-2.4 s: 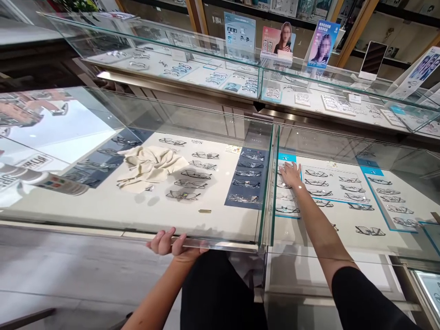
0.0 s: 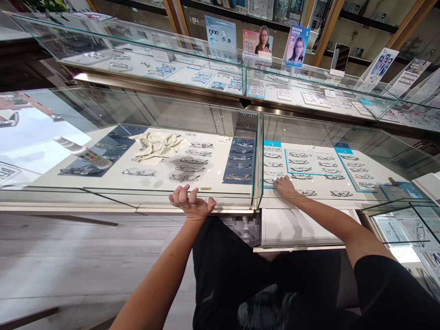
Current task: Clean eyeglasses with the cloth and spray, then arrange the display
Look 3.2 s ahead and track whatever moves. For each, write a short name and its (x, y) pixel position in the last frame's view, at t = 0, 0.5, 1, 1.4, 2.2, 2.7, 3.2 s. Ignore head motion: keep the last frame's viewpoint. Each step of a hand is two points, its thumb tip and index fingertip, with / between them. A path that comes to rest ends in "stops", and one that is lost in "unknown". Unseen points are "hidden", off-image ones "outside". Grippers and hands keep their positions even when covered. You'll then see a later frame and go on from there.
cream cleaning cloth: (159, 146) (159, 146) (161, 140) (247, 142) (226, 162) (208, 167) (202, 170)
white display case drawer: (306, 228) (306, 228) (313, 227) (315, 227) (312, 220) (313, 210) (313, 208)
left hand: (210, 196)/(196, 189) (187, 186)/(189, 179) (185, 139)/(176, 148) (241, 146)/(244, 144) (217, 171)/(213, 172) (204, 170)/(202, 175) (197, 174)/(196, 169)
right hand: (279, 184)/(275, 187) (274, 226)/(276, 228) (307, 242)/(302, 243) (318, 241)/(312, 244) (310, 222)/(316, 208) (304, 197)/(312, 186) (305, 199)/(309, 191)

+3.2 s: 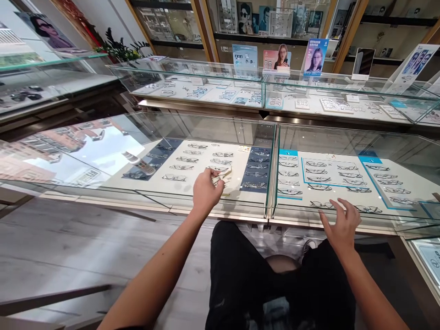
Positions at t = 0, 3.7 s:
cream cleaning cloth: (223, 178) (127, 169)
white display case drawer: (331, 223) (320, 229)
left hand: (218, 181)/(217, 176) (210, 185)/(212, 182)

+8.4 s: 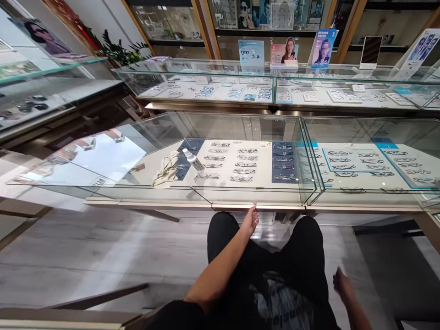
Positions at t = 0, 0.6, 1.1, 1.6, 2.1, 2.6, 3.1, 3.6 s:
white display case drawer with blue sticker: (257, 205) (257, 217) (258, 220) stops
clear and silver eyeglasses: (285, 177) (285, 177) (285, 177) (285, 177) (284, 177) (286, 176) (290, 206) (311, 210)
left hand: (255, 204)/(257, 205) (266, 246)/(263, 246) (278, 206)/(281, 204) (283, 179)/(282, 176) (283, 179)/(281, 179) (285, 182)/(283, 179) (282, 206)/(281, 209) (300, 212)/(299, 215)

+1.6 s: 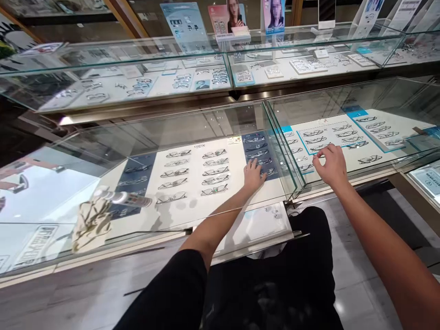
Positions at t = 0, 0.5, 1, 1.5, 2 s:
clear and silver eyeglasses: (265, 172) (264, 172) (266, 170) (277, 202) (296, 214)
left hand: (265, 173)/(263, 170) (265, 173)/(263, 173) (268, 175)/(265, 172) (269, 203)/(269, 206) (286, 215)/(286, 217)

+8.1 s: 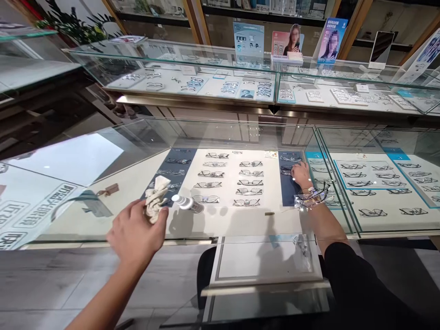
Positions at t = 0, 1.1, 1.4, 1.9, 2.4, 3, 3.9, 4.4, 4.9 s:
cream cleaning cloth: (157, 197) (163, 188) (162, 185) (164, 185) (164, 185) (164, 186) (159, 194) (149, 202) (156, 197)
black-framed eyeglasses: (290, 171) (280, 313) (297, 168) (296, 165) (297, 165) (305, 171) stops
thin dark-rimmed eyeglasses: (291, 159) (291, 159) (291, 159) (291, 159) (291, 159) (291, 159) (291, 159) (279, 160) (270, 160)
left hand: (162, 204)/(147, 199) (171, 193)/(154, 188) (170, 193)/(154, 187) (171, 192)/(156, 187) (171, 192)/(156, 187) (171, 194)/(155, 188) (164, 202)/(150, 196) (156, 208)/(138, 204) (159, 204)/(148, 200)
right hand: (292, 171)/(290, 173) (284, 277)/(287, 275) (302, 166)/(302, 170) (301, 164)/(300, 167) (302, 166)/(301, 168) (254, 235)/(253, 226) unknown

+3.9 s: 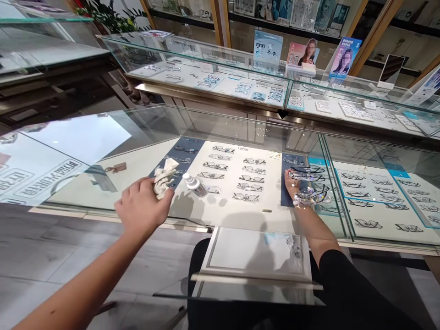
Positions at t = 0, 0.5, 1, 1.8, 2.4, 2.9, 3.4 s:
cream cleaning cloth: (165, 178) (153, 185) (160, 181) (177, 169) (164, 180) stops
thin dark-rimmed eyeglasses: (294, 161) (283, 162) (273, 162) (242, 224) (301, 156) (298, 155) (301, 159)
left hand: (169, 186)/(156, 179) (161, 190)/(143, 185) (164, 187)/(153, 183) (179, 179)/(169, 171) (221, 204)/(223, 190) unknown

